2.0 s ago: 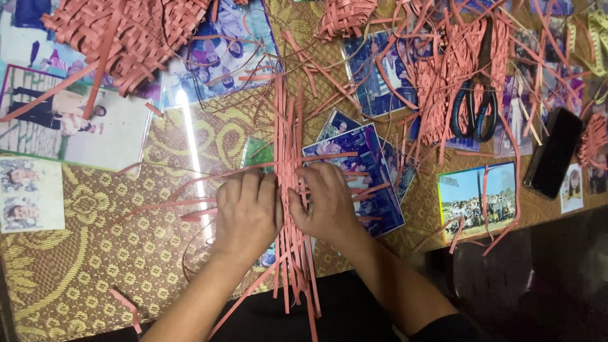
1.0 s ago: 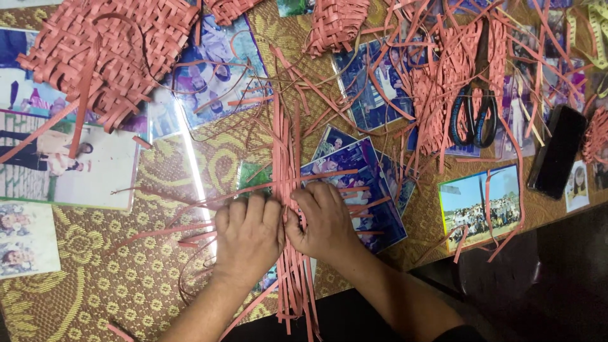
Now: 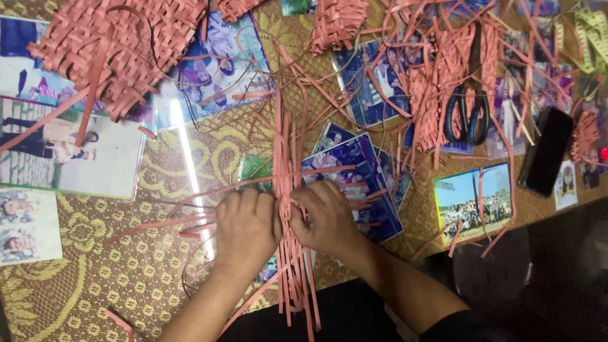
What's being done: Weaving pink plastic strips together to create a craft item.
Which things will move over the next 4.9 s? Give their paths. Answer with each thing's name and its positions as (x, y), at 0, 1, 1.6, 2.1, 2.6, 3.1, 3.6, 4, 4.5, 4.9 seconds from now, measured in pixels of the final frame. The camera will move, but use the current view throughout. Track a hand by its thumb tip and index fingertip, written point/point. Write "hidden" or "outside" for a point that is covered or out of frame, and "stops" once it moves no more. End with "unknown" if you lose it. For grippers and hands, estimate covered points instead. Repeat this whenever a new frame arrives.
left hand: (276, 208)/(269, 210) (284, 211)/(266, 201) (287, 215)/(266, 205) (280, 203)/(265, 180) (275, 196)/(257, 178) (272, 201)/(257, 201) (270, 207)/(261, 204) (266, 211)/(258, 197) stops
right hand: (294, 205)/(293, 200) (289, 208)/(292, 195) (289, 211)/(292, 201) (287, 208)/(290, 177) (282, 203)/(288, 180) (282, 204)/(289, 189) (285, 204)/(291, 192) (283, 206)/(280, 190) stops

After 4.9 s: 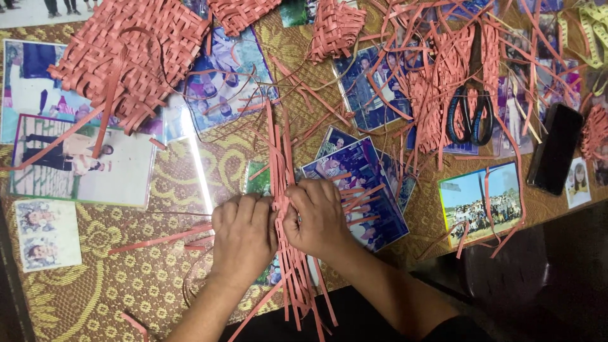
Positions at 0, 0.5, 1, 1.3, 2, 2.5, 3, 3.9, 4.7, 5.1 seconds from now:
partly woven pink strip lattice: (281, 203) (281, 206) (286, 223) (290, 228) (292, 217) (292, 223) (292, 219) stops
left hand: (275, 219)/(269, 199) (276, 220)/(271, 204) (282, 261)/(282, 246) (271, 251)/(276, 240) (277, 235)/(278, 233) (280, 252)/(281, 238) (280, 251)/(279, 243) (284, 254)/(282, 242) (279, 254)/(286, 238) (274, 254)/(284, 239)
right hand: (294, 211)/(289, 196) (295, 210)/(290, 200) (299, 207)/(290, 203) (310, 224)/(302, 218) (314, 225)/(303, 220) (312, 240)/(308, 233) (313, 237)/(309, 231) (308, 243)/(306, 234) (309, 242)/(308, 240) (314, 237)/(310, 235)

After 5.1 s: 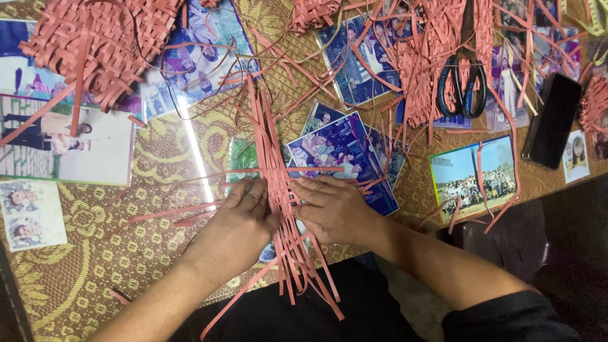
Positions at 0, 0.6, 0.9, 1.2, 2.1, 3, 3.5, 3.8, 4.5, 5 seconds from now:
partly woven pink strip lattice: (279, 193) (279, 199) (277, 201) (279, 208) (278, 196) (277, 195) (279, 196) (281, 200) stops
left hand: (261, 231)/(270, 216) (262, 253)/(266, 239) (273, 278)/(268, 262) (263, 242)/(263, 227) (265, 229)/(265, 227) (269, 224)/(269, 221) (272, 221)/(274, 216) (269, 224)/(275, 215) (281, 269)/(274, 213) (268, 299)/(275, 217)
right hand: (300, 213)/(296, 211) (299, 218)/(291, 204) (301, 255)/(292, 227) (294, 226)/(288, 213) (293, 220)/(286, 217) (299, 211)/(289, 214) (294, 214)/(291, 215) (293, 231)/(290, 231) (303, 241)/(307, 246) (304, 237)/(305, 239)

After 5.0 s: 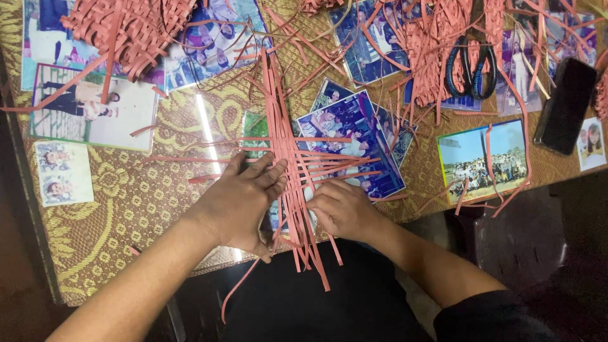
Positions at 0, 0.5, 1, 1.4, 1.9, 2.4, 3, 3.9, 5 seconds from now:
left hand: (274, 259)/(283, 184) (276, 229)/(284, 182) (275, 212)/(284, 186) (274, 209)/(284, 186) (276, 208)/(284, 184) (275, 204)/(285, 186) (280, 205)/(288, 183) (281, 201)/(286, 189) (276, 205)/(272, 174)
right hand: (310, 205)/(311, 208) (312, 207)/(311, 208) (305, 202)/(308, 193) (310, 205)/(306, 190) (308, 200)/(308, 191) (305, 197)/(305, 195) (310, 194)/(316, 181) (309, 201)/(306, 187) (305, 188)/(303, 167)

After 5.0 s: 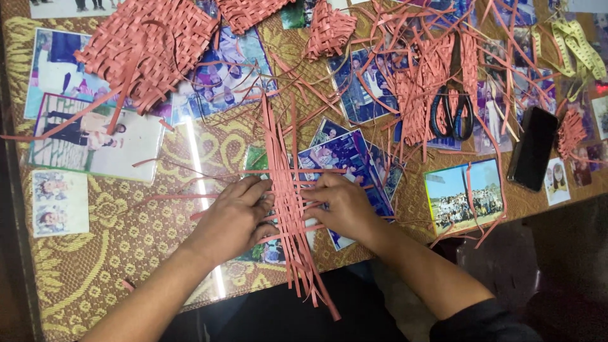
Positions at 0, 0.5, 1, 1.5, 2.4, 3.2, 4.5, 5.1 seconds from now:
partly woven pink strip lattice: (286, 199) (286, 198) (287, 200) (280, 215) (260, 233) (243, 209) (232, 201) (253, 204)
left hand: (276, 233)/(273, 202) (277, 234)/(273, 203) (281, 230)/(272, 198) (247, 278)/(242, 260) (220, 242)/(226, 219) (295, 337)/(284, 319) (244, 201)/(216, 173) (270, 216)/(248, 184)
right hand: (305, 216)/(302, 196) (298, 218)/(300, 196) (307, 212)/(304, 191) (326, 210)/(317, 191) (300, 277)/(296, 255) (255, 226)/(268, 186) (329, 231)/(329, 193) (320, 169)/(305, 163)

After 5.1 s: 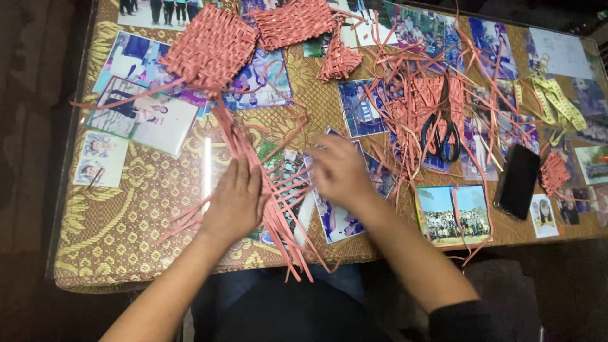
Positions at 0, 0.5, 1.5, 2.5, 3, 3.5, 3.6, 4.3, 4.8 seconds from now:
partly woven pink strip lattice: (258, 185) (255, 176) (262, 189) (265, 194) (265, 195) (264, 192) (265, 193) stops
left hand: (272, 196)/(257, 169) (272, 200)/(259, 172) (259, 192)/(246, 168) (266, 202)/(253, 192) (266, 203)/(254, 199) (267, 201)/(257, 196) (266, 201)/(256, 194) (266, 200)/(248, 186) (265, 200)/(248, 191)
right hand: (319, 160)/(306, 151) (257, 147)/(250, 140) (267, 169)/(267, 167) (273, 192)/(274, 184) (273, 193)/(276, 188) (273, 190)/(266, 167) (271, 189)/(266, 169) (273, 194)/(271, 180) (273, 193)/(271, 185)

